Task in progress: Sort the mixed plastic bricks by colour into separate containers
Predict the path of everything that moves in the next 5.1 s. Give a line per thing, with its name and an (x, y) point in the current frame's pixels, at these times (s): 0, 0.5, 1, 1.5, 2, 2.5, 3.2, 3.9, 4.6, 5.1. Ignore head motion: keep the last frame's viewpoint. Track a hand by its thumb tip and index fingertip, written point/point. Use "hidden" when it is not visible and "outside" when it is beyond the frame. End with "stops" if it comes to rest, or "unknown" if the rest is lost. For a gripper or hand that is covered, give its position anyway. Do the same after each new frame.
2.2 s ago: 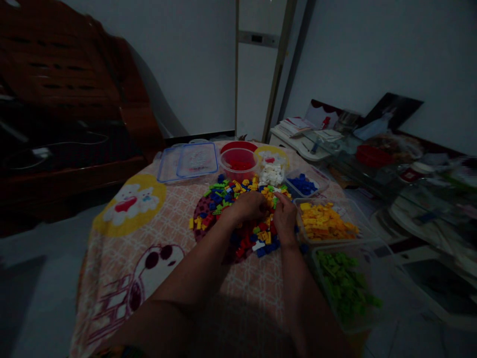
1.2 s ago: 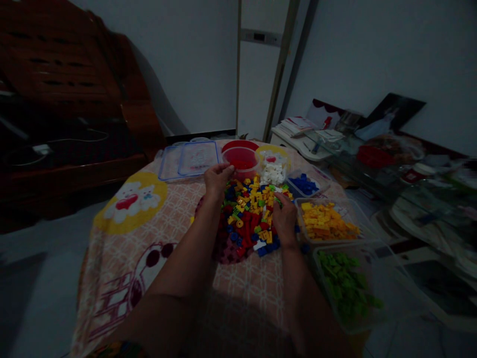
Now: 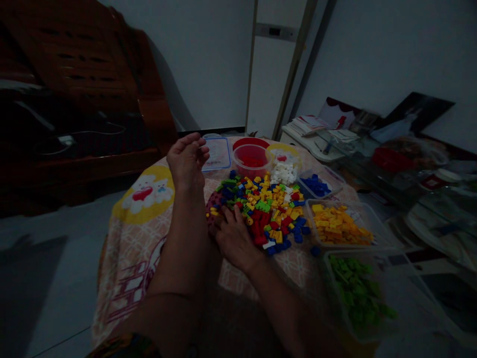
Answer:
red plastic brick: hidden hidden hidden (275, 197) (266, 178) hidden hidden hidden hidden hidden
red plastic brick: hidden hidden hidden hidden (285, 200) (285, 200) (285, 200) (284, 202) (279, 191) (249, 163)
left hand: (199, 138)/(196, 137) (205, 139)/(202, 139) (241, 160)/(240, 158) (274, 201)/(270, 195) (270, 184)/(268, 180) unknown
right hand: (216, 236)/(210, 234) (253, 213)/(244, 208) (281, 200)/(278, 190) (294, 200)/(290, 191) (296, 200)/(290, 191) (294, 199)/(291, 189) (294, 198)/(290, 194) (294, 196)/(289, 196) (294, 197)/(289, 196) (290, 200)/(285, 194)

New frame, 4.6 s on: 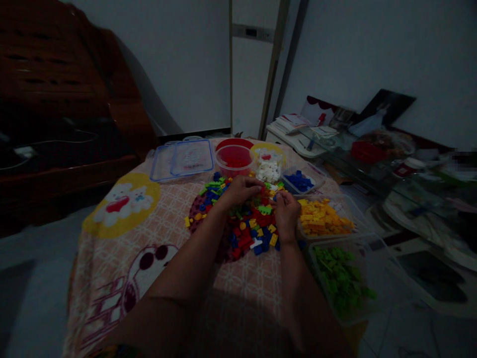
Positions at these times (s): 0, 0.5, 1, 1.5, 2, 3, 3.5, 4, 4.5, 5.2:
pile of mixed plastic bricks: (247, 215) (247, 215) (247, 215) (247, 215) (247, 215) (250, 212) (248, 205) (251, 204) (251, 203) (248, 209)
red plastic brick: (263, 190) (231, 164) hidden hidden hidden hidden hidden hidden hidden hidden
red plastic brick: hidden hidden (266, 201) (268, 194) (235, 167) hidden hidden hidden hidden hidden
left hand: (262, 190)/(264, 189) (230, 159)/(228, 160) (259, 183)/(258, 179) (269, 202)/(268, 194) (241, 168)/(235, 164) (224, 160)/(220, 156) (227, 162)/(224, 159) (226, 165)/(225, 161) (227, 165)/(226, 163) (233, 202)/(231, 202)
right hand: (278, 194)/(274, 194) (275, 198)/(270, 193) (269, 202)/(263, 197) (272, 195)/(272, 189) (272, 195)/(270, 192) (233, 279)/(221, 276) (250, 229)/(240, 219) (222, 233)/(217, 237) (235, 223)/(229, 225) (273, 199)/(267, 195)

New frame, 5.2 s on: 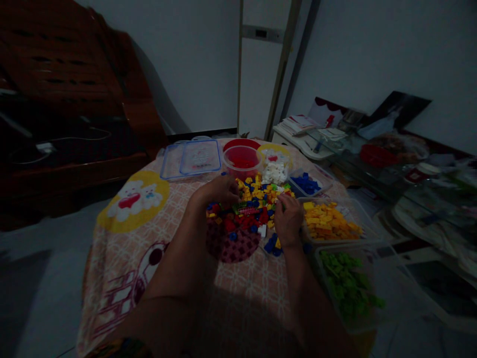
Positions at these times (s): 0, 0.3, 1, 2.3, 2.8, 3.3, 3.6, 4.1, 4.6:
left hand: (240, 202)/(238, 202) (243, 212)/(248, 210) (251, 188)/(247, 189) (244, 171)/(242, 171) (259, 204)/(257, 202) (242, 167)/(237, 171) (236, 165)/(232, 162) (242, 169)/(240, 167) (254, 189)/(252, 189)
right hand: (279, 200)/(273, 196) (279, 201)/(272, 198) (279, 201)/(273, 198) (251, 222)/(249, 221) (262, 207)/(259, 209) (263, 206)/(259, 202) (262, 207)/(257, 205) (253, 220)/(249, 217) (264, 208)/(260, 206)

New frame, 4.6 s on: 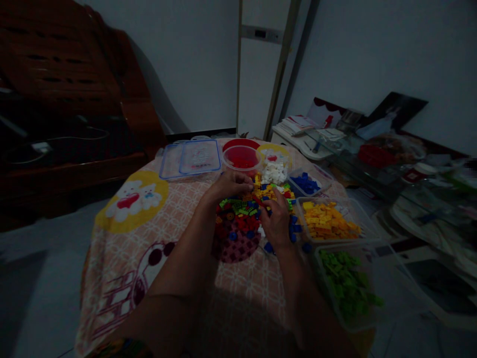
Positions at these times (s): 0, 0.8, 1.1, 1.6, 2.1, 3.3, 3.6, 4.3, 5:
red plastic brick: hidden hidden hidden hidden (264, 202) (242, 161) hidden hidden hidden
left hand: (254, 189)/(252, 189) (235, 167)/(232, 165) (234, 165)/(231, 160) (234, 166)/(233, 163) (261, 193)/(259, 191) (242, 167)/(238, 159) (244, 170)/(243, 167) (248, 170)/(246, 169) (260, 184)/(259, 181)
right hand: (264, 208)/(260, 206) (264, 205)/(260, 199) (240, 220)/(234, 220) (225, 234)/(223, 228) (264, 206)/(263, 200) (283, 204)/(275, 198) (283, 205)/(275, 200) (283, 206)/(277, 201) (273, 207)/(269, 204)

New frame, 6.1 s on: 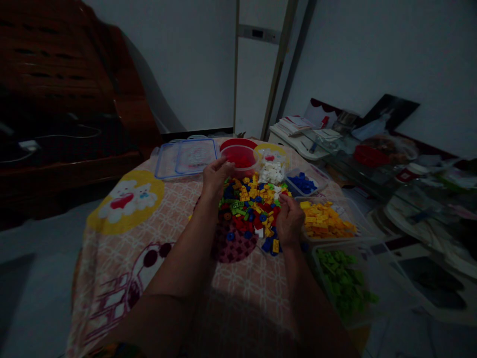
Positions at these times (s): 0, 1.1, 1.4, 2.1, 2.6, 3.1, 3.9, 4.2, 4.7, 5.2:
red plastic brick: hidden (273, 202) (270, 200) (233, 161) hidden hidden hidden hidden hidden hidden
red plastic brick: hidden hidden hidden hidden hidden (276, 199) (274, 196) (272, 188) (234, 163) hidden
left hand: (233, 163)/(229, 159) (264, 189)/(263, 185) (271, 203)/(272, 200) (236, 165)/(232, 158) (246, 169)/(244, 165) (269, 191)/(267, 189) (276, 201)/(277, 196) (271, 193)/(270, 189) (236, 164)/(231, 159) (255, 179)/(254, 174)
right hand: (285, 204)/(277, 196) (276, 204)/(275, 195) (274, 203)/(271, 195) (274, 205)/(270, 202) (269, 209)/(268, 206) (276, 199)/(273, 198) (279, 197)/(276, 195) (279, 198)/(276, 195) (267, 208)/(264, 208) (267, 212)/(266, 212)

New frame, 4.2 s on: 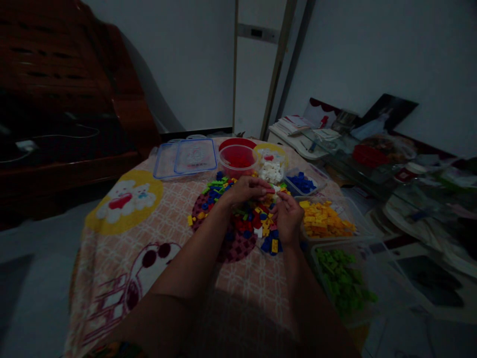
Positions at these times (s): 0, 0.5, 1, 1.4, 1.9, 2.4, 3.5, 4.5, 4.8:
red plastic brick: (271, 188) (233, 162) hidden hidden hidden hidden hidden hidden hidden
red plastic brick: hidden hidden hidden (266, 201) (260, 188) (234, 166) hidden hidden hidden
red plastic brick: hidden hidden hidden hidden hidden hidden hidden (265, 200) (255, 178)
left hand: (270, 193)/(269, 188) (235, 164)/(230, 159) (254, 178)/(253, 174) (263, 200)/(266, 196) (261, 190)/(257, 193) (238, 163)/(233, 166) (236, 168)/(234, 163) (268, 204)/(264, 200) (257, 181)/(255, 180)
right hand: (278, 198)/(275, 194) (267, 208)/(263, 208) (266, 211)/(266, 211) (267, 207)/(266, 206) (270, 205)/(266, 203) (268, 206)/(264, 206) (255, 216)/(259, 211) (264, 206)/(264, 204) (273, 202)/(270, 199)

